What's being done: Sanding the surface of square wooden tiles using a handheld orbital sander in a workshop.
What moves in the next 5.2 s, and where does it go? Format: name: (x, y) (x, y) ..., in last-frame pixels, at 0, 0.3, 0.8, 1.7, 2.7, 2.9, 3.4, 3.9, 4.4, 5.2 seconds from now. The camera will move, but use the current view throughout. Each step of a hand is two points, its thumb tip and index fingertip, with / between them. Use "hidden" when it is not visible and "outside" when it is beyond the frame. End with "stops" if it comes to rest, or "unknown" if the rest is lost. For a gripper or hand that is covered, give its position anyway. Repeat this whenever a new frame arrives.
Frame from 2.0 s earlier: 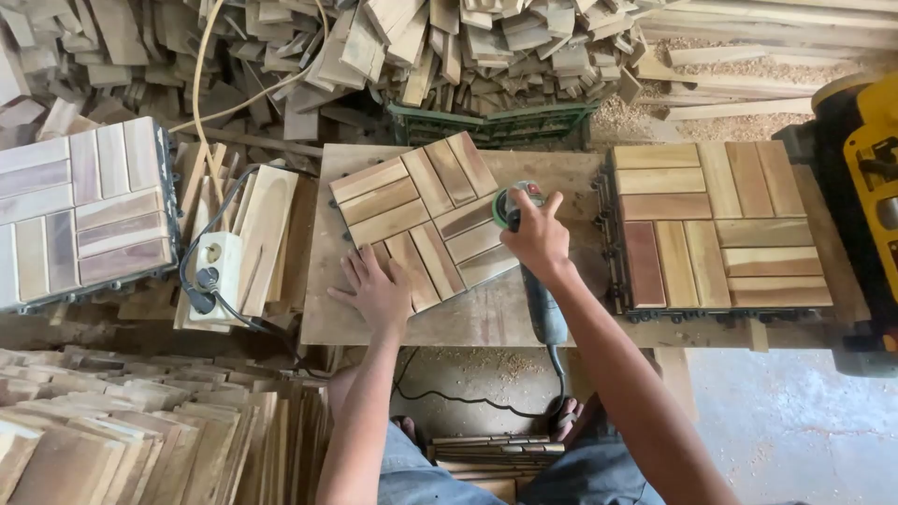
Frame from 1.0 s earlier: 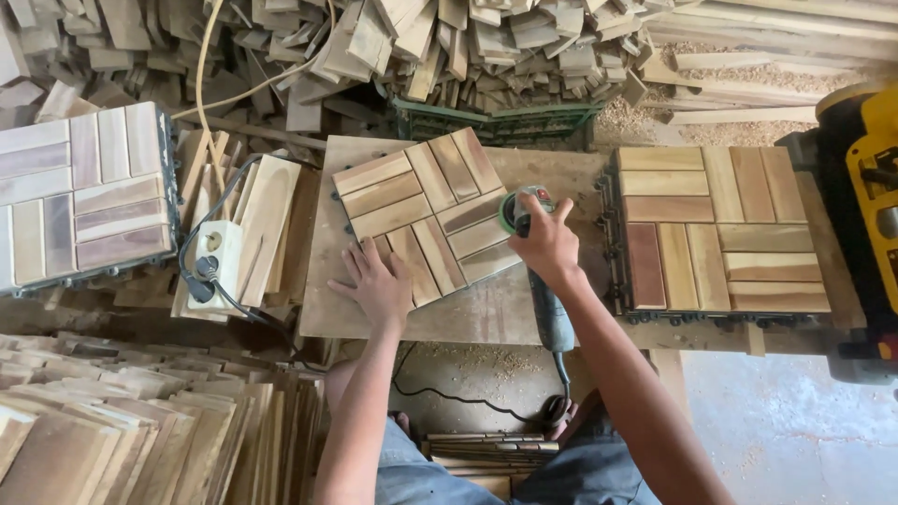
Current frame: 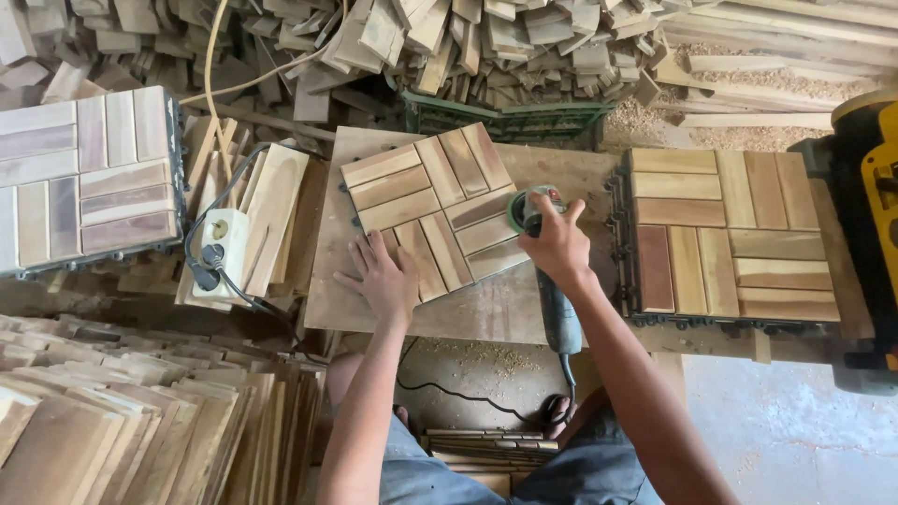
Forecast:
corded handheld sander with green pad: (550, 268) (513, 287) (550, 271) (549, 273) (558, 275) (556, 276) (510, 288) (544, 270) (530, 279) (535, 290)
right hand: (525, 243)/(532, 201) (488, 266)/(487, 225) (524, 247)/(531, 205) (522, 248)/(527, 206) (531, 248)/(538, 209) (530, 250)/(539, 209) (482, 268)/(480, 226) (517, 245)/(524, 205) (504, 258)/(504, 218) (505, 266)/(505, 223)

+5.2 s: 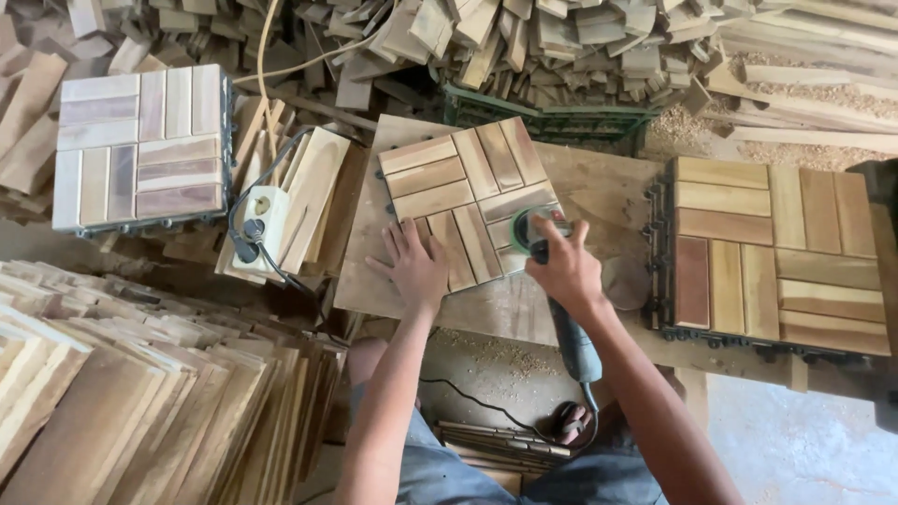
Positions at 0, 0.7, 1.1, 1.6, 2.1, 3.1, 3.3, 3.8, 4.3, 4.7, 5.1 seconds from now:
corded handheld sander with green pad: (561, 292) (540, 299) (586, 285) (540, 316) (584, 300) (576, 310) (550, 324) (579, 322) (592, 303) (563, 324) (595, 304)
right hand: (534, 265)/(537, 222) (511, 276)/(514, 231) (564, 255)/(579, 212) (509, 293)/(509, 248) (559, 270)/(569, 229) (552, 282)/(561, 241) (518, 299)/(518, 256) (552, 293)/(559, 250) (567, 273)/(581, 233) (530, 296)/(531, 252) (573, 271)/(587, 232)

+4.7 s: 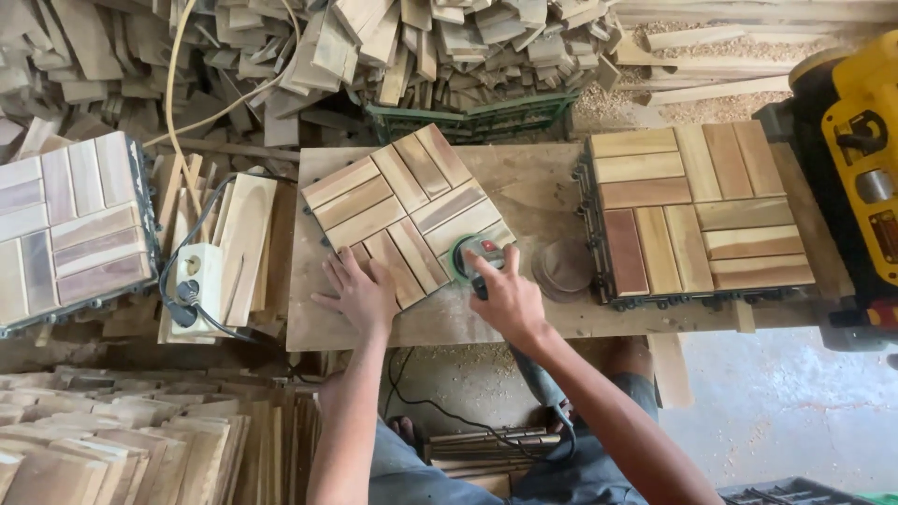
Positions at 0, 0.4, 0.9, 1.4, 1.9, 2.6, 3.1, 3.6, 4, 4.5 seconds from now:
corded handheld sander with green pad: (514, 320) (542, 293) (519, 308) (507, 301) (530, 293) (496, 308) (508, 296) (524, 298) (517, 295) (528, 285)
right hand: (477, 300)/(469, 256) (514, 266)/(520, 225) (485, 289)/(478, 247) (475, 281)/(470, 239) (502, 271)/(499, 229) (461, 293)/(452, 249) (479, 274)/(475, 232) (495, 276)/(492, 235) (488, 275)/(485, 232) (500, 261)/(499, 218)

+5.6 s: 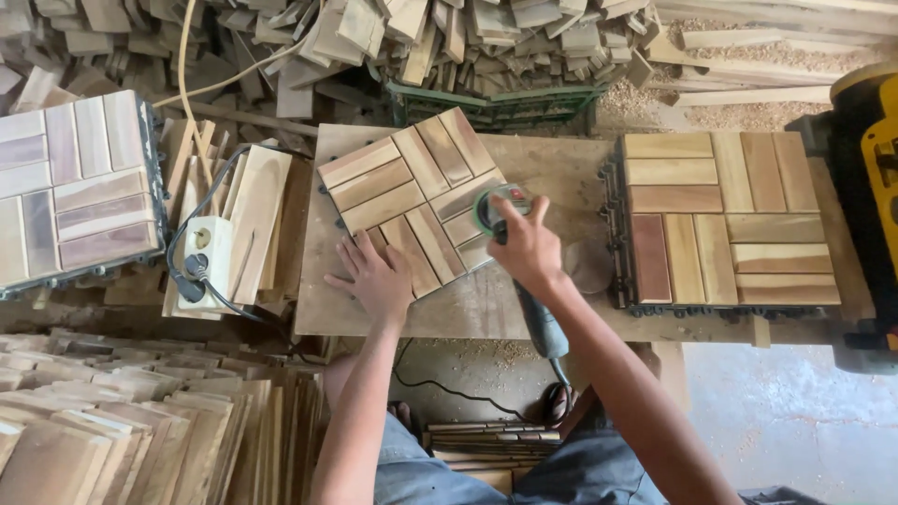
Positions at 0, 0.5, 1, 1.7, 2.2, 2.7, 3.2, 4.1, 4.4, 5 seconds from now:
corded handheld sander with green pad: (526, 269) (531, 251) (489, 262) (514, 230) (485, 243) (535, 221) (562, 269) (540, 304) (583, 275) (595, 295)
right hand: (496, 247)/(496, 204) (505, 227)/(503, 186) (455, 246)/(449, 200) (487, 206)/(490, 163) (455, 224)/(448, 179) (508, 197)/(512, 155) (532, 244)/(536, 199) (508, 281)/(503, 237) (556, 246)/(560, 204) (562, 273)/(572, 225)

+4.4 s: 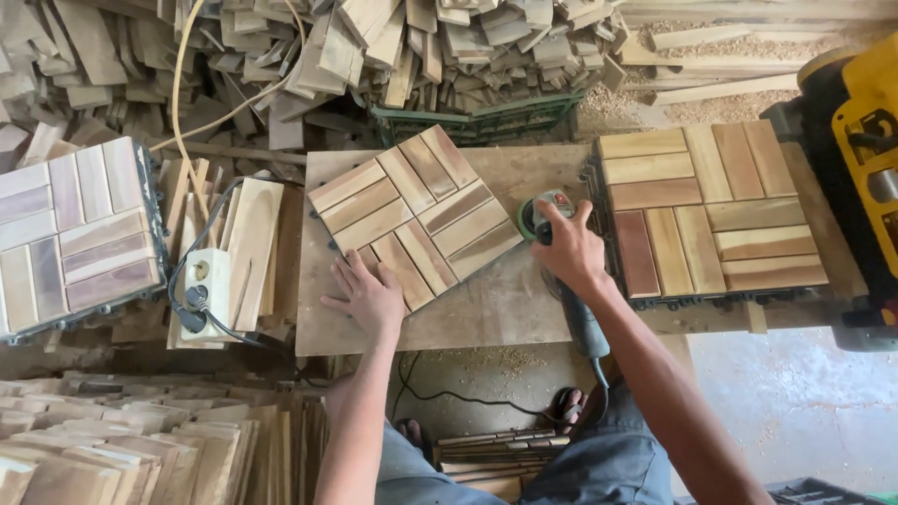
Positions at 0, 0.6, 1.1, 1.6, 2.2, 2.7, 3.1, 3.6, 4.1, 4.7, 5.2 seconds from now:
corded handheld sander with green pad: (570, 274) (580, 292) (579, 293) (560, 319) (549, 334) (512, 349) (467, 367) (513, 338) (498, 349) (482, 353) (493, 345)
square slatted wooden tile: (415, 217) (419, 225) (420, 224) (435, 263) (435, 253) (401, 241) stops
left hand: (382, 269)/(353, 252) (373, 264)/(349, 240) (373, 231)/(340, 216) (394, 210)/(396, 188) (484, 343)/(452, 285) (408, 333)/(377, 282) (492, 409)/(469, 368) (561, 393)/(549, 386) (533, 389)/(523, 380) (522, 387)/(513, 385) (524, 389)/(517, 379)
right hand: (541, 248)/(540, 207) (547, 273)/(552, 226) (544, 276)/(550, 229) (527, 313)/(524, 266) (512, 319)/(516, 268) (472, 334)/(471, 285) (434, 341)/(419, 299) (482, 314)/(482, 268) (465, 328)/(461, 280) (441, 327)/(441, 281) (458, 324)/(454, 278)

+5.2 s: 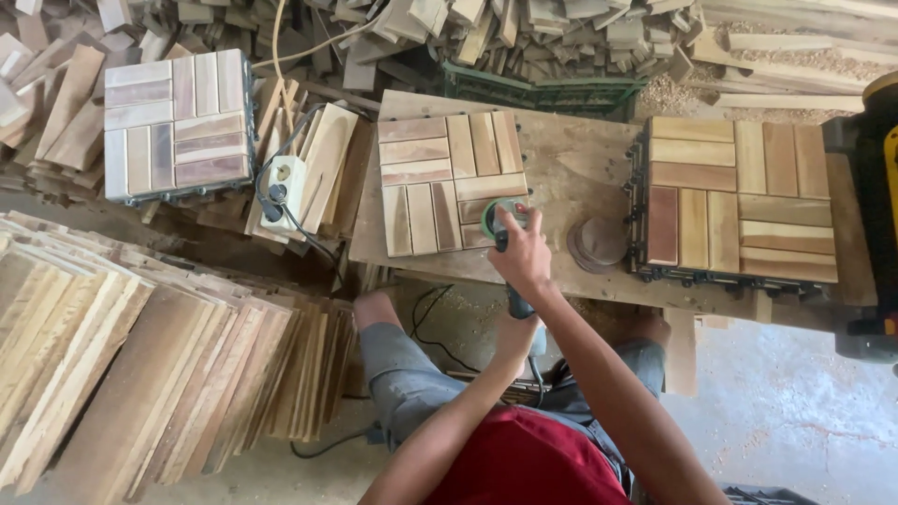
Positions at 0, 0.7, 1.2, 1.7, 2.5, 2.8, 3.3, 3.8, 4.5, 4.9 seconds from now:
corded handheld sander with green pad: (521, 276) (536, 274) (491, 278) (523, 272) (547, 275) (513, 283) (524, 286) (526, 286) (555, 283) (512, 278)
left hand: (541, 318)/(535, 312) (555, 280)/(534, 275) (520, 290)/(499, 282) (545, 282)/(520, 272) (560, 292)/(533, 287) (535, 299)/(508, 292) (548, 301)/(518, 290) (544, 299)/(513, 289) (566, 294)/(530, 283) (537, 305)/(502, 292)
right hand: (494, 252)/(498, 211) (513, 247)/(523, 208) (463, 258)/(466, 215) (489, 247)/(509, 208) (518, 246)/(541, 215) (486, 257)/(499, 219) (503, 262)/(509, 221) (508, 263)/(515, 223) (537, 260)/(547, 219) (488, 255)/(493, 214)

